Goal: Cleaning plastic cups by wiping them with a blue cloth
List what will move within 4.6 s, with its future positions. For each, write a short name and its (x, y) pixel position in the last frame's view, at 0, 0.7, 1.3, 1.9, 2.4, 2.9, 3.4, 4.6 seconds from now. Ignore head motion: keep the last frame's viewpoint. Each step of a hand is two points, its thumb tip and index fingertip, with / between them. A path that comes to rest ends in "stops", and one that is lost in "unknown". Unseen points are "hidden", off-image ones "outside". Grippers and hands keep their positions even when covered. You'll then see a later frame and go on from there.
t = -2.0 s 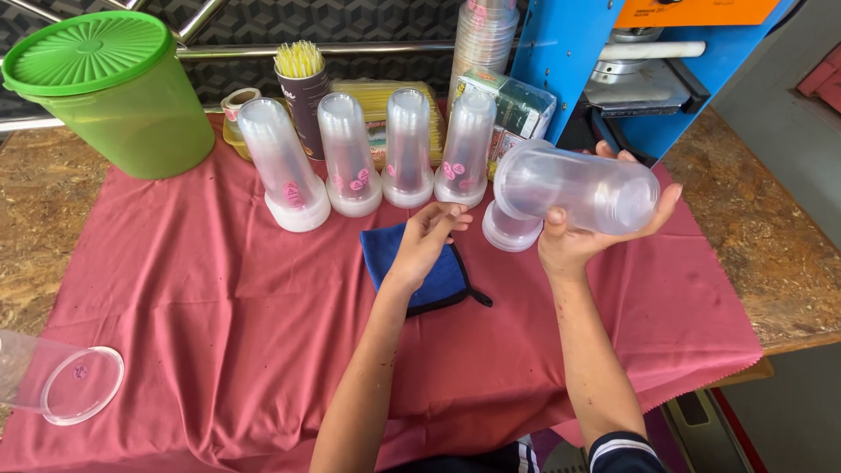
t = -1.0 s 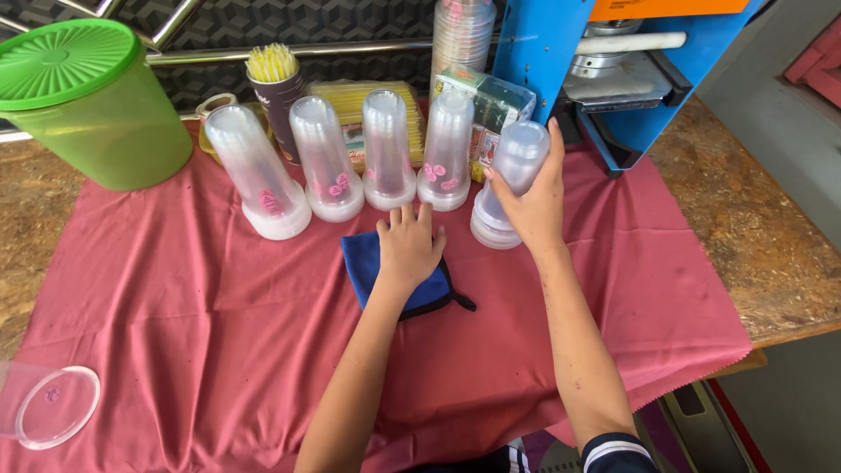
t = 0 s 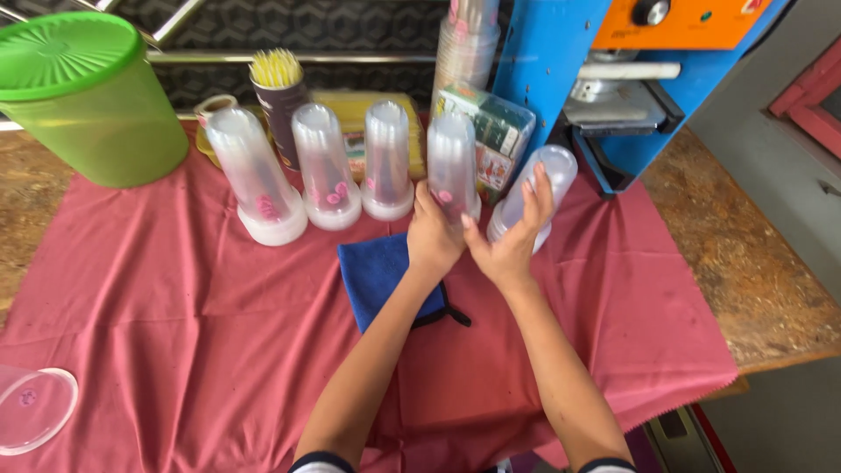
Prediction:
stack of clear cups with pink stickers: (452, 168) (475, 214) (448, 220) (455, 226) (422, 173) (456, 170) stops
clear plastic cup with pink sticker: (452, 159) (483, 201) (455, 200) (505, 119) (537, 168) (509, 196) (475, 201) (315, 221)
left hand: (468, 221)/(425, 180) (470, 284)/(425, 197) (435, 273)/(422, 195) (440, 286)/(437, 231) (445, 241)/(400, 193) (464, 215)/(429, 176) (424, 212)/(433, 198) (310, 208)/(330, 210)
right hand: (463, 214)/(527, 181) (457, 203)/(524, 173) (446, 196)/(478, 167) (520, 94)/(520, 62) (535, 245)/(473, 215) (453, 266)/(462, 217) (437, 260)/(467, 228) (346, 292)/(356, 256)

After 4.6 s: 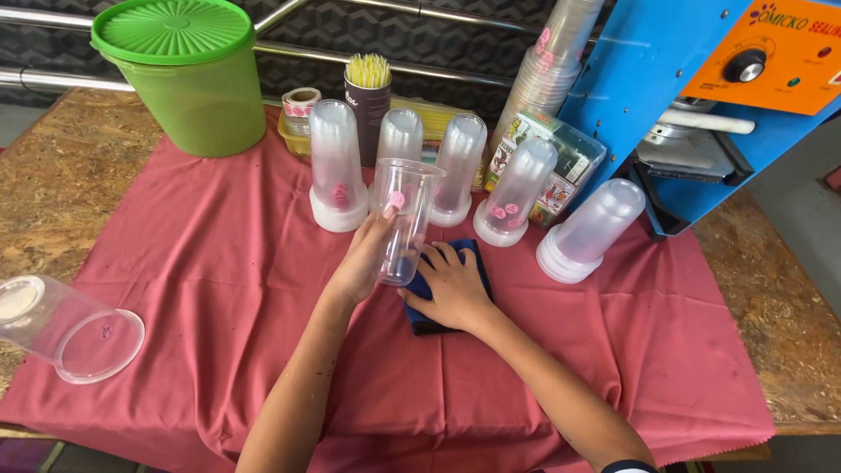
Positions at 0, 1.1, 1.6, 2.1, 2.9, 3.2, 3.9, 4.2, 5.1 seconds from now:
clear plastic cup with pink sticker: (402, 221) (411, 233) (406, 228) (425, 258) (409, 240) (418, 269) (411, 252) (411, 246) (417, 242)
blue cloth with black trim: (447, 285) (450, 291) (463, 300) (493, 295) (463, 284) (461, 294) (461, 288) (468, 280) (467, 270)
left hand: (389, 208)/(401, 213) (390, 214)/(423, 218) (381, 212)/(432, 218) (400, 235)/(447, 243) (380, 222)/(424, 225) (397, 238)/(439, 246) (383, 219)/(435, 229) (380, 221)/(433, 229) (409, 225)/(421, 227)
right hand: (400, 294)/(411, 261) (430, 277)/(439, 239) (436, 277)/(433, 250) (476, 266)/(504, 246) (442, 277)/(440, 232) (440, 294)/(438, 240) (438, 295)/(439, 236) (462, 280)/(452, 224) (442, 276)/(443, 239)

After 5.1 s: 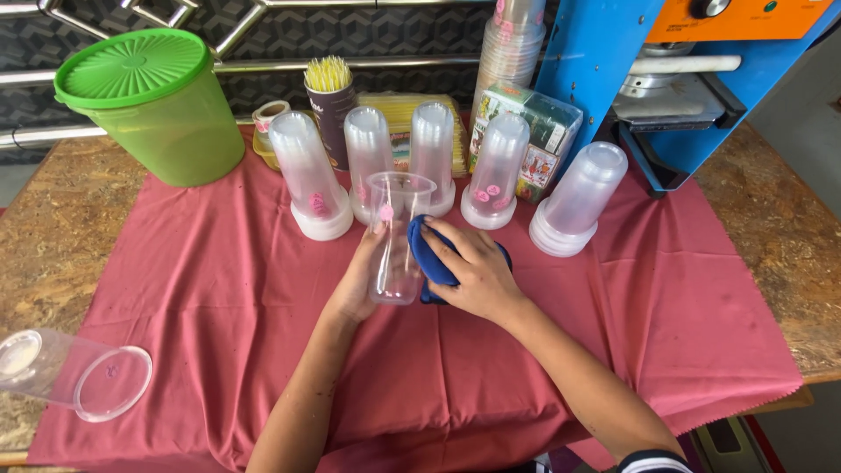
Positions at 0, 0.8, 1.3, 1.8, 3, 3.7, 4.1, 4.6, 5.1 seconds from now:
clear plastic cup with pink sticker: (397, 238) (375, 227) (376, 226) (391, 233) (377, 224) (399, 247) (364, 224) (354, 220) (379, 229)
blue cloth with black trim: (444, 260) (430, 260) (433, 267) (444, 291) (440, 286) (435, 300) (426, 286) (427, 285) (429, 254)
left hand: (384, 222)/(401, 221) (345, 220)/(394, 212) (342, 217)/(395, 211) (374, 215)/(401, 228) (362, 212)/(370, 214) (411, 230)/(405, 229) (340, 212)/(370, 208) (328, 211)/(362, 202) (349, 219)/(390, 215)
right hand: (426, 268)/(418, 231) (413, 278)/(407, 246) (423, 265)/(410, 230) (434, 263)/(423, 233) (460, 286)/(456, 268) (421, 307)/(429, 288) (420, 307)/(401, 275) (435, 302)/(406, 277) (411, 287)/(420, 220)

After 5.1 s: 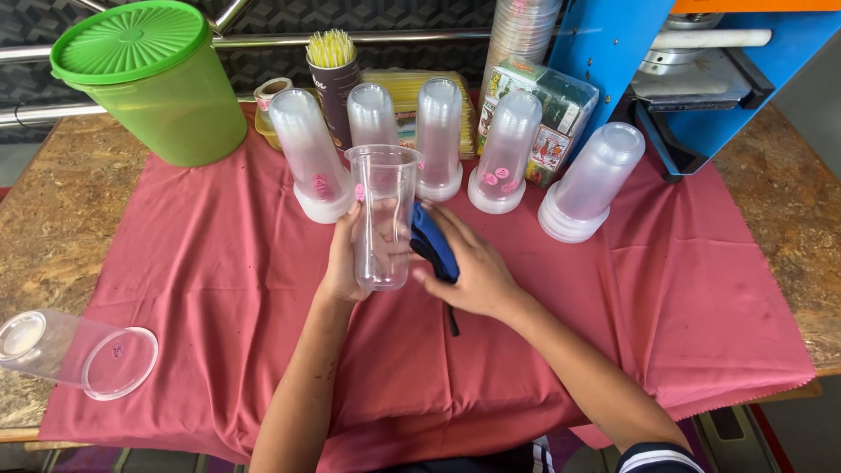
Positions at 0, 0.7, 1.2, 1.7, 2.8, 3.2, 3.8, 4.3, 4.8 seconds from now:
clear plastic cup with pink sticker: (382, 217) (411, 241) (394, 225) (402, 229) (396, 231) (399, 237) (409, 237) (404, 253) (406, 263)
blue cloth with black trim: (434, 243) (448, 217) (424, 259) (418, 258) (421, 259) (439, 239) (410, 274) (430, 251) (430, 247)
left hand: (351, 206)/(394, 202) (385, 220)/(424, 246) (367, 210)/(406, 212) (376, 211)/(403, 208) (370, 209)/(403, 208) (387, 213)/(392, 197) (386, 208)/(405, 205) (389, 214)/(406, 211) (388, 221)/(414, 226)
right hand: (415, 277)/(424, 208) (461, 235)/(436, 205) (431, 277)/(400, 255) (431, 272)/(397, 253) (432, 268)/(400, 256) (447, 250)/(420, 232) (422, 284)/(390, 274) (437, 260)/(406, 248) (435, 259)/(408, 240)

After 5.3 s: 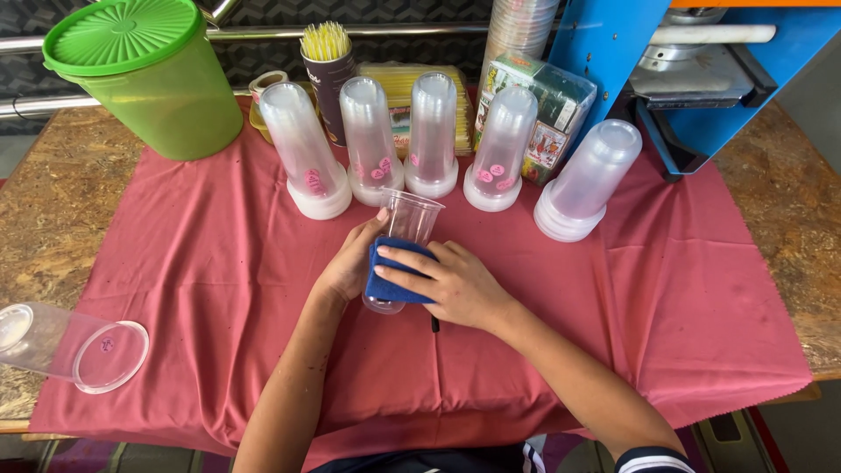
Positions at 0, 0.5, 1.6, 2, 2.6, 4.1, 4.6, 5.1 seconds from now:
clear plastic cup with pink sticker: (399, 251) (389, 242) (400, 255) (377, 215) (384, 215) (379, 213) (364, 204) (379, 220)
blue cloth with black trim: (402, 271) (393, 288) (438, 230) (462, 210) (442, 227) (447, 219) (432, 236) (435, 236)
left hand: (391, 210)/(410, 219) (369, 196)/(380, 208) (389, 205)/(399, 195) (393, 216)/(346, 172) (419, 236)/(374, 190) (408, 232)/(379, 192) (391, 221)/(355, 179) (413, 242)/(401, 194)
right hand: (412, 282)/(378, 271) (408, 299)/(370, 291) (446, 241)/(418, 218) (467, 222)/(458, 183) (445, 246)/(435, 203) (455, 240)/(436, 195) (440, 250)/(415, 213) (443, 251)/(419, 211)

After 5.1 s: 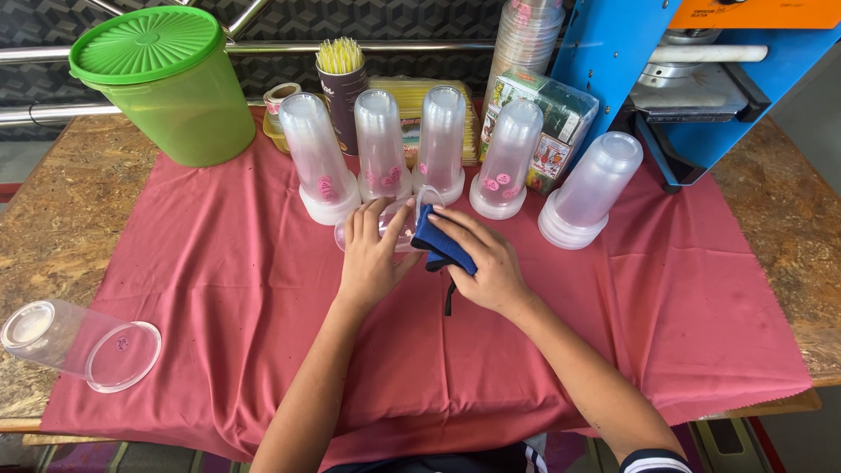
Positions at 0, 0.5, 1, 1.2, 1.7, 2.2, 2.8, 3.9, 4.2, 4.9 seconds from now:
clear plastic cup with pink sticker: (388, 226) (404, 235) (407, 246) (407, 248) (415, 238) (406, 241) (398, 237) (396, 236) (393, 232) (383, 230)
blue cloth with black trim: (443, 240) (466, 223) (449, 227) (445, 227) (487, 219) (445, 227) (438, 224) (434, 218) (437, 215) (433, 227)
left hand: (420, 247)/(410, 200) (428, 259)/(428, 211) (437, 269)/(431, 221) (436, 266)/(423, 217) (440, 265)/(423, 204) (439, 263)/(415, 205) (430, 258)/(406, 203) (424, 256)/(406, 203) (422, 252)/(397, 198) (411, 248)/(393, 200)
right hand: (450, 255)/(429, 216) (470, 232)/(465, 190) (442, 248)/(442, 201) (441, 253)/(437, 202) (514, 211)/(520, 183) (466, 235)/(446, 199) (459, 236)/(438, 232) (445, 252)/(426, 235) (443, 250)/(437, 221) (457, 262)/(428, 218)

